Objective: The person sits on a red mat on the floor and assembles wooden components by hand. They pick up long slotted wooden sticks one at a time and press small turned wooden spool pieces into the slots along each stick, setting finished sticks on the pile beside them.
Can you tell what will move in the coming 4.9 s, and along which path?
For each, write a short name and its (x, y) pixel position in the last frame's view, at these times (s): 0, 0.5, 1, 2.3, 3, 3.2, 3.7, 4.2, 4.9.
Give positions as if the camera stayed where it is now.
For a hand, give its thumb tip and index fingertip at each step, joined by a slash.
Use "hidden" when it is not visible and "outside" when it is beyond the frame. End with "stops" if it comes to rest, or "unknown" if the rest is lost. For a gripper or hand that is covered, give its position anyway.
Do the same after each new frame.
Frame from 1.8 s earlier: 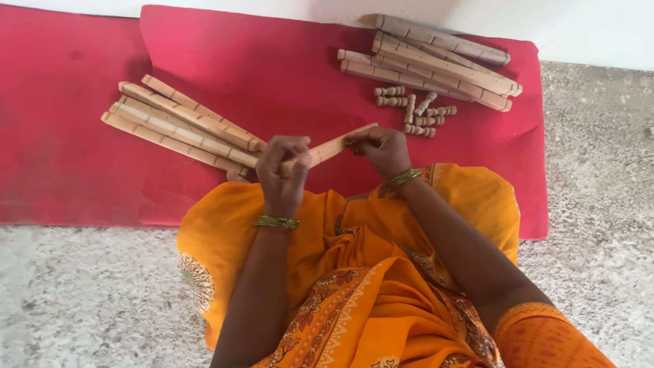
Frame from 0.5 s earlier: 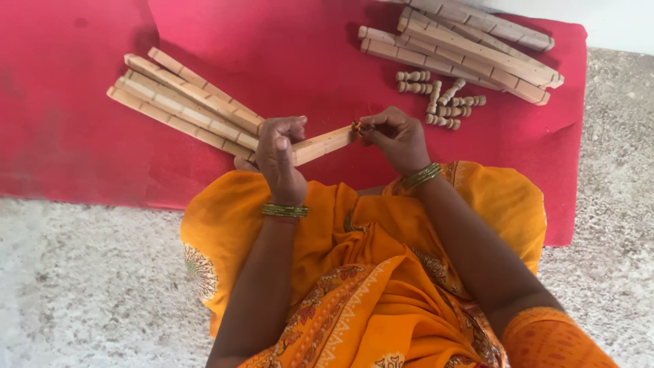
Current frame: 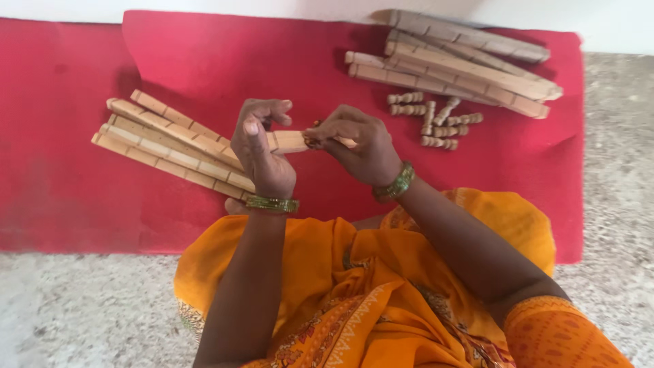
long grooved wooden stick: (296, 141) (302, 144) (306, 145) (328, 145) (312, 149) (302, 150) (288, 153) (303, 149) (316, 151)
small reddish-brown rag: (313, 137) (323, 145) (323, 145) (263, 156) (389, 141) (371, 141) (276, 152) (371, 137) (389, 134)
left hand: (246, 121)/(286, 112) (251, 138)/(288, 122) (267, 146)/(294, 126) (199, 137)/(251, 111) (205, 132)/(257, 109) (215, 130)/(259, 108) (210, 130)/(257, 114) (232, 121)/(260, 112) (266, 136)/(257, 97)
right hand: (321, 144)/(314, 134) (332, 155)/(322, 143) (329, 147)/(325, 140) (283, 174)/(273, 169) (391, 139)/(389, 134) (373, 137)/(369, 131) (286, 149)/(279, 146) (376, 137)/(373, 131) (393, 133)/(392, 128)

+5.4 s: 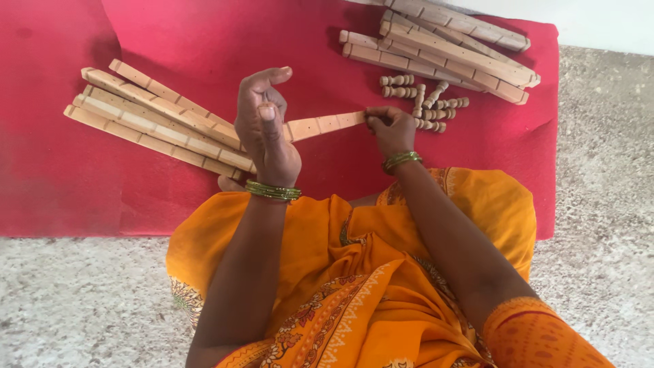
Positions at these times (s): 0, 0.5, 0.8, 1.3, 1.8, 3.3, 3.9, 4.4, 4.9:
long grooved wooden stick: (319, 126) (351, 121) (309, 127) (323, 120) (318, 119) (333, 111) (319, 113) (297, 125) (300, 119)
small reddish-brown rag: (368, 118) (282, 123) (330, 116) (373, 115) (372, 115) (373, 108) (373, 107) (310, 119) (323, 109)
left hand: (263, 102)/(284, 70) (248, 119)/(281, 83) (243, 111)/(278, 77) (256, 114)/(281, 75) (262, 102)/(282, 78) (277, 107)/(305, 92) (251, 99)/(275, 70) (263, 120)/(273, 71) (232, 109)/(270, 82)
right hand: (370, 118)/(368, 112) (291, 144)/(284, 137) (334, 118)/(328, 115) (377, 115)/(374, 109) (377, 113)/(375, 107) (377, 108)/(373, 101) (375, 107)/(375, 99) (317, 121)/(319, 117) (329, 108)/(327, 105)

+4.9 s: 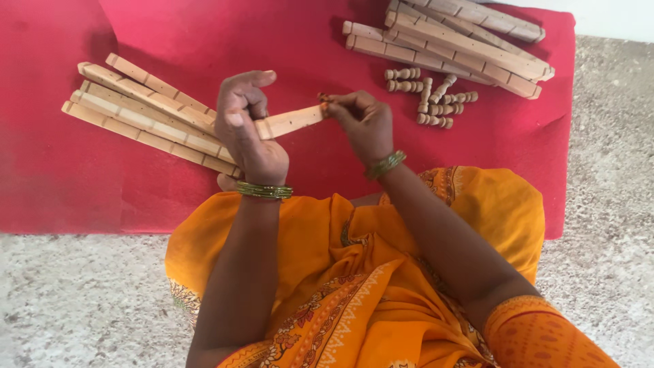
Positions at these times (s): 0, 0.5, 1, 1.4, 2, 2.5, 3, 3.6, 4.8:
long grooved wooden stick: (299, 120) (320, 107) (304, 113) (293, 114) (310, 101) (300, 113) (285, 108) (304, 101) (315, 127)
small reddish-brown rag: (325, 105) (366, 99) (300, 116) (314, 103) (362, 97) (320, 113) (312, 103) (354, 100) (347, 110)
left hand: (227, 111)/(268, 80) (264, 96)/(288, 78) (238, 101)/(258, 70) (218, 93)/(265, 92) (256, 97)/(280, 86) (247, 98)/(261, 74) (217, 87)/(259, 86) (239, 81)/(268, 77) (297, 104)/(316, 92)
right hand: (332, 105)/(329, 102) (368, 95)/(367, 95) (307, 121)/(305, 113) (323, 96)/(319, 95) (366, 94)/(365, 95) (326, 112)/(321, 110) (320, 99)/(317, 96) (358, 96)/(357, 96) (360, 100)/(354, 98)

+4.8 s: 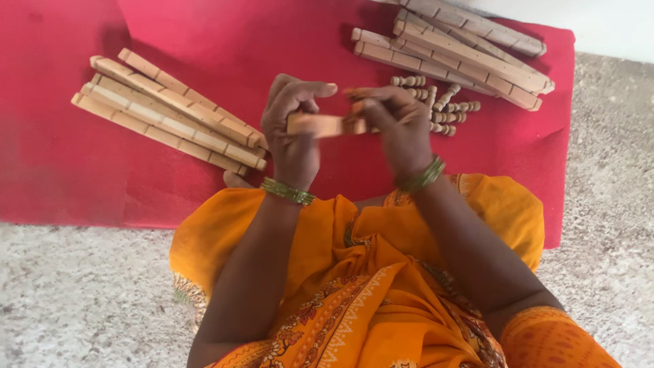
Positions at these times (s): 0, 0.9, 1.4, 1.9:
long grooved wooden stick: (327, 126) (314, 122) (316, 116) (336, 125)
small reddish-brown rag: (356, 112) (353, 119) (373, 117) (385, 110)
left hand: (312, 101)/(328, 92) (240, 97)/(292, 98) (240, 84)/(272, 73) (316, 104)/(326, 85)
right hand: (369, 103)/(363, 101) (360, 116)/(357, 118) (379, 118)/(379, 118) (395, 109)/(392, 110)

